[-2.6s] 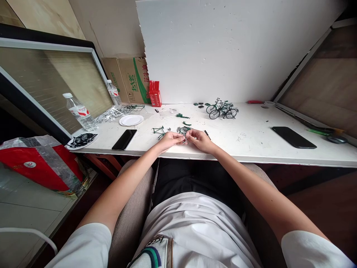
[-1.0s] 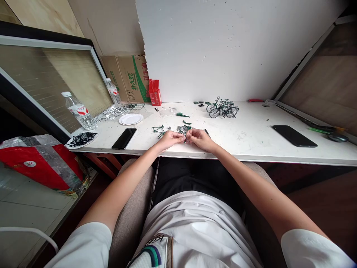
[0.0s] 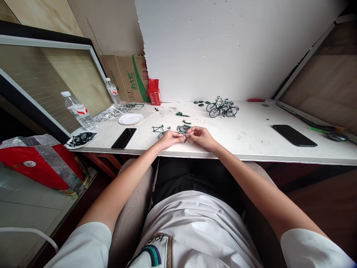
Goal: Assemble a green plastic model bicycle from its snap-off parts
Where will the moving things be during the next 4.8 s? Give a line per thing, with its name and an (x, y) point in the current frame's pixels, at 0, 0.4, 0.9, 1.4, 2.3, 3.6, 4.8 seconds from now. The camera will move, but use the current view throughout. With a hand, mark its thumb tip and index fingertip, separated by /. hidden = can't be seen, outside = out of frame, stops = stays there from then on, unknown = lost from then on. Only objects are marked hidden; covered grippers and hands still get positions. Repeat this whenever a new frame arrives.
small black screwdriver: hidden hidden hidden hidden hidden (203, 123) (192, 128)
right hand: (187, 135)/(187, 134) (186, 135)/(187, 135) (186, 135)/(187, 135) (186, 135)/(187, 135) (187, 134)/(187, 135) (198, 122)/(202, 121) (194, 125)/(192, 127)

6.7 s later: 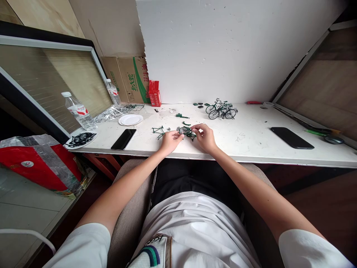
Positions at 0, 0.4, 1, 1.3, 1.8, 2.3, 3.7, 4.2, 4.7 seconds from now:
right hand: (193, 128)/(191, 129) (193, 128)/(191, 130) (193, 128)/(191, 129) (191, 130)/(189, 131) (191, 134)/(189, 134) (190, 151)/(189, 153) (206, 180)/(202, 180) (202, 187)/(196, 184) (207, 192)/(203, 194)

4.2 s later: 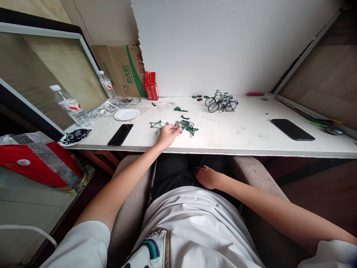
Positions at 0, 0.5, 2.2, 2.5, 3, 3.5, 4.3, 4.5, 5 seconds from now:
small silver model bicycle part: (178, 127) (177, 128) (170, 126) (154, 150) (159, 150) (155, 157) (171, 148) (177, 138) (182, 129)
left hand: (184, 129)/(180, 130) (184, 129)/(181, 130) (176, 126)/(175, 127) (157, 149)/(156, 150) (161, 152)/(161, 149) (156, 159)/(157, 154) (175, 149)/(175, 145) (181, 139)/(179, 137) (186, 130)/(185, 129)
right hand: (202, 181)/(195, 177) (207, 185)/(203, 188) (188, 166)/(184, 163) (203, 169)/(202, 177) (199, 168)/(197, 169) (196, 181)/(195, 181) (198, 145)/(194, 146) (193, 126)/(191, 128) (187, 124)/(185, 128)

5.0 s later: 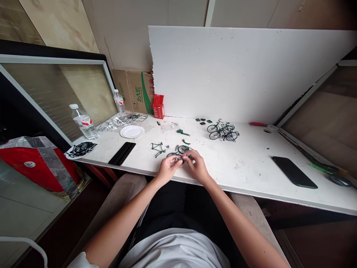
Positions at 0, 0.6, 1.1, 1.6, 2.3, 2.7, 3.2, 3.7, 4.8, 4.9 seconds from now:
right hand: (184, 156)/(182, 158) (183, 157)/(181, 157) (183, 157)/(180, 157) (182, 159)/(180, 159) (182, 158)/(181, 159) (180, 159)/(180, 158) (181, 160)/(180, 158) (182, 159)/(181, 158) (195, 156)/(189, 156) (196, 156)/(190, 156)

